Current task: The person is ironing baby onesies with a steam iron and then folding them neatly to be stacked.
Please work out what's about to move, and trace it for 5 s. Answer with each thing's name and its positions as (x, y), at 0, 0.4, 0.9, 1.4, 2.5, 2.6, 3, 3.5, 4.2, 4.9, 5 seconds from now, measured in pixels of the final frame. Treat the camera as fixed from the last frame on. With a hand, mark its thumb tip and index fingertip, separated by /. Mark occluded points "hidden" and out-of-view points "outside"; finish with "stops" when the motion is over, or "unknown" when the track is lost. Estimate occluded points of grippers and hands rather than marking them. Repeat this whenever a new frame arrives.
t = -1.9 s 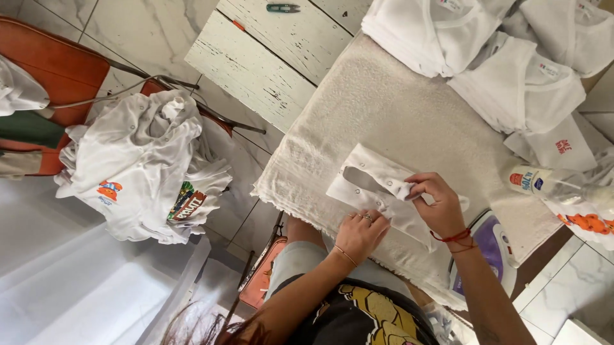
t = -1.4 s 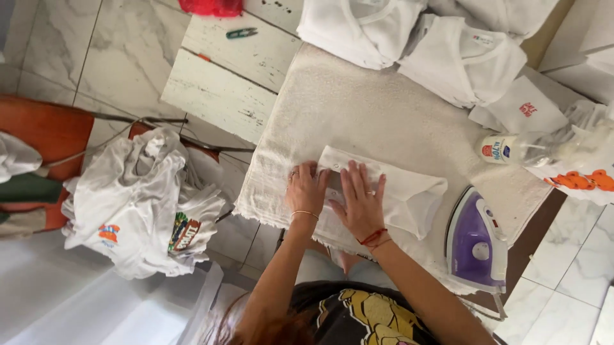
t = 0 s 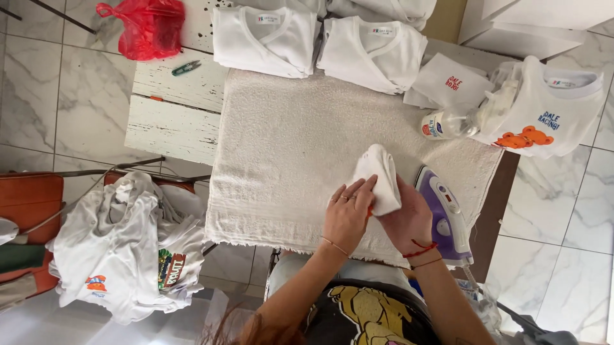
white onesie with blue Dale Racing lettering: (378, 179) (345, 193) (347, 187) (367, 200) (558, 107) (558, 110) (529, 121) stops
white long-sleeved onesie with striped-shirt bear: (110, 254) (110, 254) (110, 254) (110, 254) (110, 254) (110, 254) (110, 254) (99, 276) (15, 296) (130, 279) (165, 252)
left hand: (369, 207)/(370, 191) (331, 216)/(335, 211) (321, 170)/(316, 165) (361, 187)/(351, 193) (545, 100)/(543, 80) (546, 109)/(547, 83) (406, 241)/(423, 239) (125, 283)/(132, 282) (10, 338)/outside (43, 335)/(56, 284) (62, 327)/(87, 271)
right hand: (403, 182)/(387, 170) (375, 193)/(380, 192) (374, 174)/(377, 174) (389, 187)/(395, 191) (585, 110)/(594, 85) (587, 113)/(597, 89) (552, 174)/(552, 161) (157, 290)/(150, 289) (130, 296)/(125, 293) outside outside

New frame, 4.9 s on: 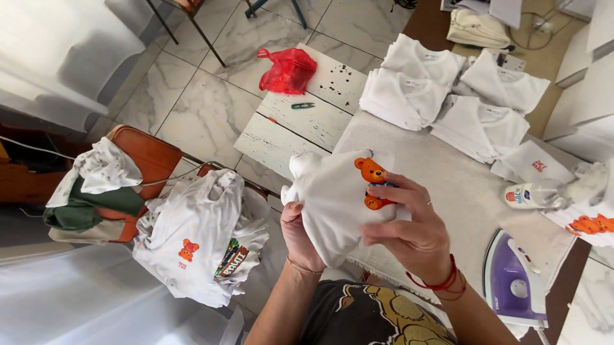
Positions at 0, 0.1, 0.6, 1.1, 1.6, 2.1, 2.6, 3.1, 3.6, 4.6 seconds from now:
white long-sleeved onesie with striped-shirt bear: (343, 201) (355, 200) (449, 277) (491, 196) (408, 215) (405, 213) (394, 204) (399, 193) (391, 194) (383, 198)
purple and white steam iron: (514, 280) (514, 280) (514, 280) (514, 280) (514, 280) (507, 280) (432, 223) (430, 260) (433, 254) (410, 238)
left hand: (309, 207)/(334, 176) (316, 209)/(336, 180) (405, 254)/(434, 240) (374, 144)/(373, 147) (320, 212)/(323, 217) (303, 189)/(297, 188) (353, 159)/(360, 158) (308, 181)/(306, 173) (305, 200)/(298, 198) (299, 211)/(294, 205)
right hand: (361, 239)/(361, 229) (398, 271)/(396, 265) (464, 269)/(456, 250) (592, 248)/(603, 240) (446, 313)/(446, 304) (511, 255)/(522, 251) (429, 205)/(440, 196) (415, 254)/(409, 240) (414, 257)/(410, 239) (393, 246)/(393, 229)

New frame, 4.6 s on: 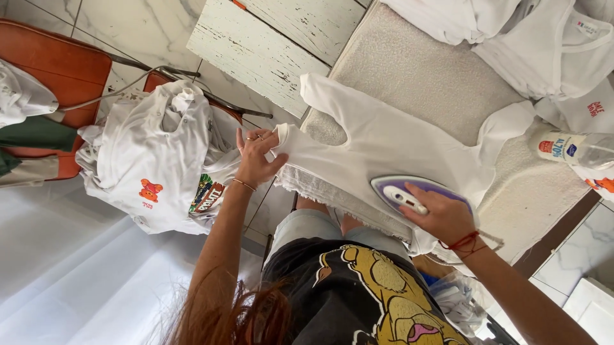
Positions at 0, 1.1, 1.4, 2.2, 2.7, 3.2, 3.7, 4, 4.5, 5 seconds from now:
white long-sleeved onesie with striped-shirt bear: (398, 149) (411, 153) (415, 160) (436, 169) (419, 167) stops
purple and white steam iron: (422, 199) (422, 196) (495, 198) (560, 256) (560, 256) (560, 256) (560, 256) (560, 256) (548, 248) (374, 180)
clear spray bottle: (579, 149) (579, 149) (579, 149) (607, 156) (546, 201) (498, 236) (560, 141) (527, 100) (518, 99) (518, 99)
left hand: (287, 158)/(279, 149) (278, 163)/(272, 143) (330, 143)/(343, 129) (339, 197)/(351, 188) (283, 213)/(288, 206) (293, 210)/(300, 204) (322, 212)/(335, 205) (334, 213)/(345, 204) (316, 186)/(304, 184) (297, 166)/(289, 166)
right hand: (402, 209)/(405, 189) (398, 199)/(407, 180) (487, 183)/(502, 182) outside (405, 227)/(408, 214) (497, 214)/(506, 208) (606, 149)/outside (555, 104)/(612, 78) (547, 240)/(564, 233) (360, 192)/(354, 168)

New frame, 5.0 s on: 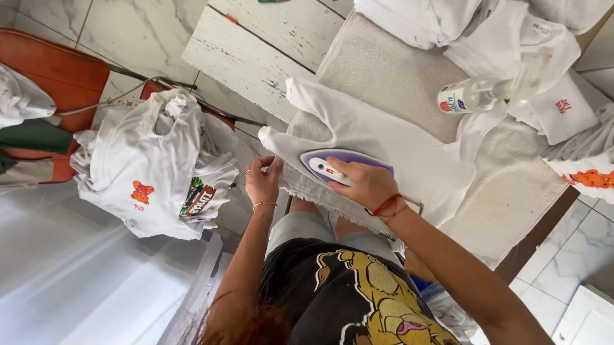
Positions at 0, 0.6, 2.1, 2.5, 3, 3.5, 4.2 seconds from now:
white long-sleeved onesie with striped-shirt bear: (393, 151) (393, 151) (376, 166) (357, 151) (380, 145) (377, 151) (374, 159)
purple and white steam iron: (345, 170) (339, 172) (343, 106) (389, 150) (354, 173) (343, 177) (404, 199)
left hand: (278, 165)/(271, 165) (279, 166)/(269, 163) (271, 79)/(268, 89) (287, 89)/(281, 91) (262, 138)/(255, 141) (264, 154)/(262, 154) (258, 147)/(258, 145)
right hand: (335, 185)/(328, 161) (332, 187)/(327, 164) (340, 113)/(336, 87) (384, 151)/(395, 128) (342, 185)/(341, 162) (327, 187)/(324, 162) (398, 193)/(413, 179)

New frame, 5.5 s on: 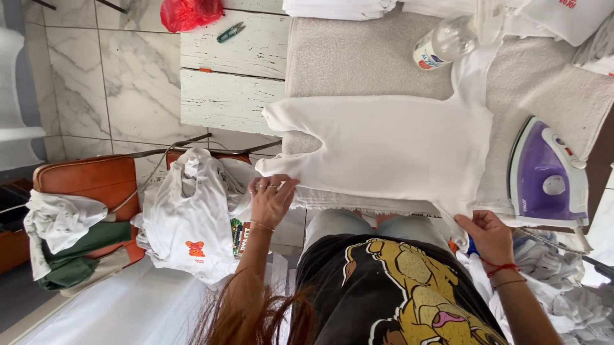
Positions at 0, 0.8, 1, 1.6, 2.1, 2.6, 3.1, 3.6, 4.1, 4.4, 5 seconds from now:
white long-sleeved onesie with striped-shirt bear: (393, 149) (399, 137) (401, 136) (399, 135) (401, 135) (398, 135) (400, 131) (401, 135) (397, 133) stops
left hand: (290, 184)/(293, 182) (348, 168)/(348, 168) (446, 203)/(428, 162) (412, 171)/(409, 154) (416, 160)/(413, 152) (404, 150)/(395, 155) (418, 152)/(414, 151) (424, 184)/(437, 144) (423, 167)/(409, 160) (425, 164)/(407, 170) (408, 162)/(399, 155)
right hand: (456, 218)/(468, 221) (468, 163)/(468, 172) (467, 165)/(462, 174) (471, 175)/(473, 172) (475, 171)/(478, 169) (472, 172)/(472, 176) (427, 166)/(431, 159) (440, 163)/(444, 167) (448, 179)/(455, 166) (448, 179)/(453, 172) (459, 174)/(465, 177)

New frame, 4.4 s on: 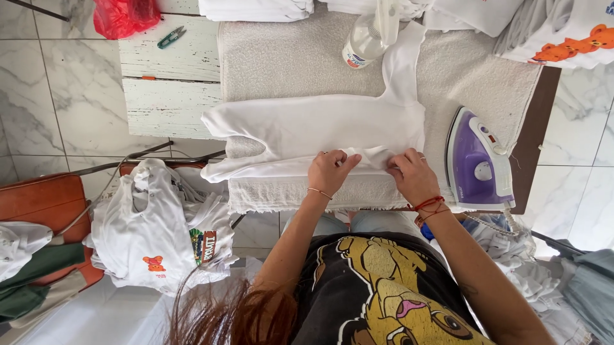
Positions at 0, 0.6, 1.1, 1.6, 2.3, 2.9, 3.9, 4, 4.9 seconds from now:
white long-sleeved onesie with striped-shirt bear: (334, 132) (332, 132) (332, 131) (334, 130) (322, 138) (314, 146) (313, 151) (299, 151) (295, 154)
left hand: (360, 160)/(345, 167) (345, 159)/(338, 153) (351, 160)/(354, 157) (349, 163)/(336, 133) (219, 117)/(219, 115) (379, 120)/(369, 125) (295, 141)/(262, 115) (250, 138)/(214, 120) (278, 138)/(279, 127)
right hand: (387, 172)/(392, 166) (395, 167)/(401, 170) (381, 164)/(385, 163) (376, 161)/(372, 135) (414, 121)/(425, 111) (391, 146)/(386, 135) (365, 149)/(356, 127) (352, 149)/(344, 129) (300, 136)/(295, 133)

